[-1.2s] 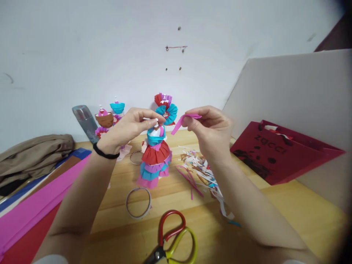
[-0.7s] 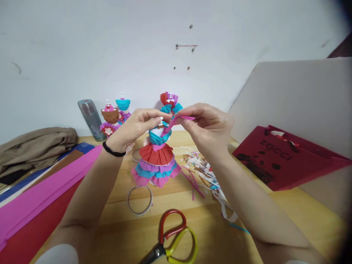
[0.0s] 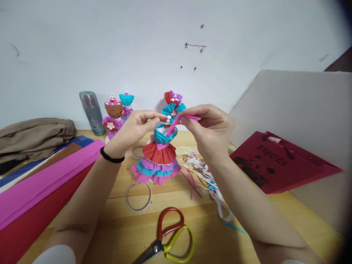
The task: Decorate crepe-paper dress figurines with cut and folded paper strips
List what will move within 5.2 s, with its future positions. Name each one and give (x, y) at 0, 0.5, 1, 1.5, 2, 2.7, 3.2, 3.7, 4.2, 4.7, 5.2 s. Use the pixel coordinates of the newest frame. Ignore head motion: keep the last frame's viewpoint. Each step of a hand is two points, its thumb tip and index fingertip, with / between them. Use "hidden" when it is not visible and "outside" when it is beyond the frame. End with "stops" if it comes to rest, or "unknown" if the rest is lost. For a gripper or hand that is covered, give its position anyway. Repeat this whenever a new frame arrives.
folded pink paper strip: (180, 118) (174, 123) (173, 129) (172, 125) (173, 116) (165, 117) stops
left hand: (166, 119)/(170, 122) (165, 120)/(169, 124) (163, 121)/(167, 124) (159, 120)/(165, 125) (164, 121)/(165, 121) (149, 119)/(159, 118) (150, 121)/(160, 120) (151, 122)/(162, 120) (150, 123)/(163, 121) (151, 126)/(164, 123) (149, 126)/(162, 125)
right hand: (178, 116)/(181, 117) (173, 122)/(172, 124) (171, 126)/(169, 128) (171, 123)/(169, 125) (171, 116)/(173, 118) (166, 112)/(162, 117) (167, 115)/(161, 120) (163, 115)/(160, 121) (162, 119)/(159, 122) stops

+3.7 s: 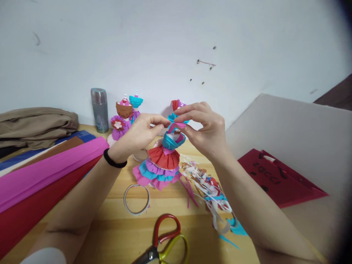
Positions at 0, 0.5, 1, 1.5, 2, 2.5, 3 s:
folded pink paper strip: (178, 125) (177, 124) (177, 125) (177, 125) (180, 137) stops
left hand: (164, 126)/(173, 125) (162, 127)/(174, 127) (163, 130)/(175, 129) (162, 129)/(173, 130) (159, 133)/(174, 136) stops
right hand: (178, 121)/(174, 126) (176, 125)/(173, 128) (176, 125)/(172, 129) (176, 126)/(171, 128) (180, 135)/(177, 137) (189, 144)/(187, 136) (181, 139)/(179, 141)

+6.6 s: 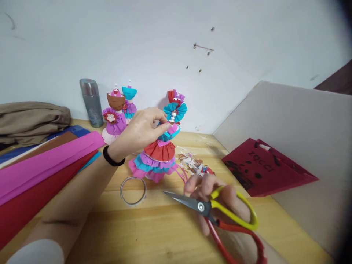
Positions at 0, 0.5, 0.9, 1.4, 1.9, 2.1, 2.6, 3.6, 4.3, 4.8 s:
scissors with red and yellow handles: (211, 211) (207, 149) (208, 145) (208, 138) (212, 137) (214, 137) (208, 137) (208, 136) (210, 136) (214, 134)
right hand: (225, 189)/(203, 196) (229, 135)/(210, 141) (222, 126)/(207, 137) (218, 115)/(205, 130) (224, 113)/(208, 129) (227, 113)/(211, 129) (217, 112)/(203, 130) (218, 111)/(202, 129) (219, 113)/(205, 129) (221, 111)/(206, 126)

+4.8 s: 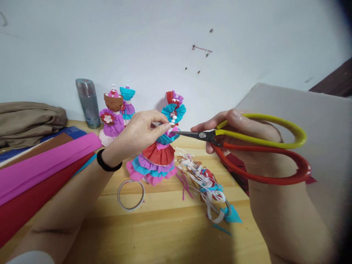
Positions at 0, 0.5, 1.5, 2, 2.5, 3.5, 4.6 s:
scissors with red and yellow handles: (216, 138) (214, 141) (213, 138) (230, 179) (201, 218) (234, 160) (227, 154)
left hand: (170, 125)/(171, 131) (168, 122)/(169, 130) (169, 121)/(164, 133) (164, 112)/(164, 122) (174, 118)/(180, 123) (176, 122)/(171, 125) (172, 129)/(175, 132)
right hand: (222, 113)/(207, 128) (221, 116)/(205, 132) (219, 111)/(200, 129) (243, 157)/(224, 167) (205, 205)/(190, 215) (256, 142)/(232, 150) (237, 132)/(215, 145)

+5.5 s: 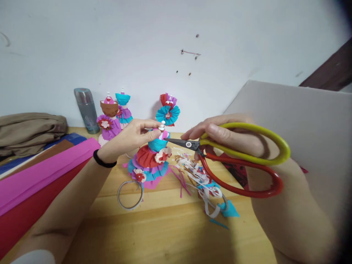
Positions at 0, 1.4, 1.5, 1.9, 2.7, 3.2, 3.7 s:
dress figurine with teal bodice and red, pink and blue ruffled skirt: (152, 157) (153, 161) (154, 161) (167, 178) (167, 178) (171, 169) (171, 167)
folded pink paper strip: (164, 136) (166, 134) (169, 136) (187, 161) (187, 160) (182, 144) (183, 149)
scissors with red and yellow handles: (201, 147) (240, 139) (239, 138) (262, 164) (239, 160) (226, 150) (227, 148)
left hand: (164, 133)/(168, 133) (167, 153)/(166, 147) (169, 155)/(167, 148) (181, 182)/(176, 172) (179, 182)/(176, 171) (184, 152)/(185, 139) (183, 142)/(186, 141)
right hand: (201, 127)/(188, 141) (249, 132)/(240, 131) (253, 132)/(241, 132) (308, 166)/(268, 151) (262, 156)/(242, 149) (244, 148)/(233, 142) (246, 145)/(233, 141)

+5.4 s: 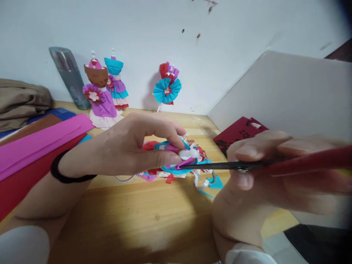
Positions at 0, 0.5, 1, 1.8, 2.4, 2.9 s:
dress figurine with teal bodice and red, pink and blue ruffled skirt: (168, 160) (168, 156) (165, 152) (161, 155) stops
folded pink paper strip: (186, 162) (175, 168) (182, 153) (175, 147) (180, 146) (180, 147)
scissors with red and yellow handles: (261, 167) (252, 162) (246, 157) (246, 152) stops
left hand: (182, 157)/(182, 155) (177, 158)/(181, 158) (176, 150)/(181, 146) (177, 137)/(180, 142) (174, 145)/(179, 142) (175, 148)/(176, 143)

